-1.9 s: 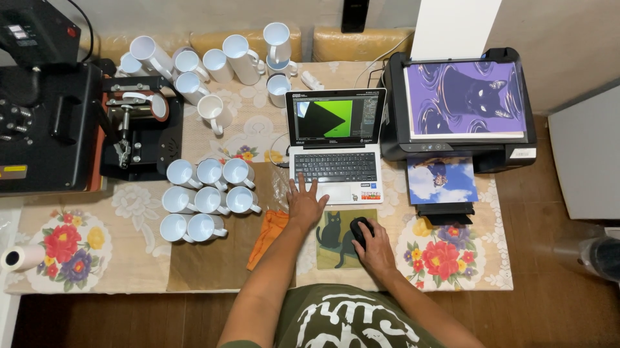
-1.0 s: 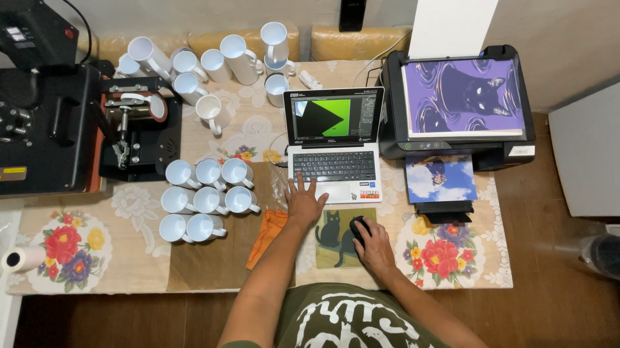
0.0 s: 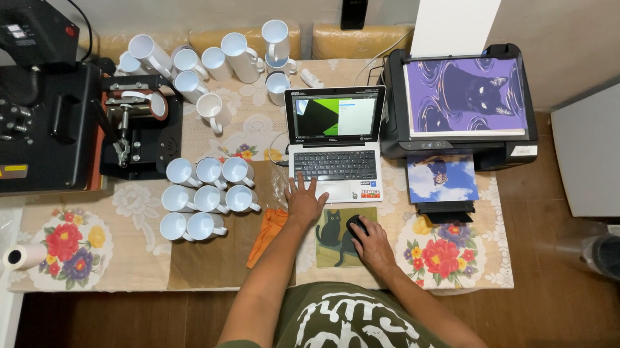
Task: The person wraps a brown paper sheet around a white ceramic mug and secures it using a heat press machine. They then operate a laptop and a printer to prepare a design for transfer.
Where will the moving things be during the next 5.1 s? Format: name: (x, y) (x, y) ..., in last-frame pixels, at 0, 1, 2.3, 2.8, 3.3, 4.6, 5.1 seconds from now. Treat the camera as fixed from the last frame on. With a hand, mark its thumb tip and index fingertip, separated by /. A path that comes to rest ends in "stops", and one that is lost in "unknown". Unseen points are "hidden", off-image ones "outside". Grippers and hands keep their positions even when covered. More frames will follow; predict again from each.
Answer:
left hand: (328, 193)/(313, 180) (327, 192)/(313, 180) (327, 192)/(312, 180) (326, 192)/(312, 180) (327, 192)/(312, 180) (332, 182)/(319, 169) (337, 180)/(323, 167)

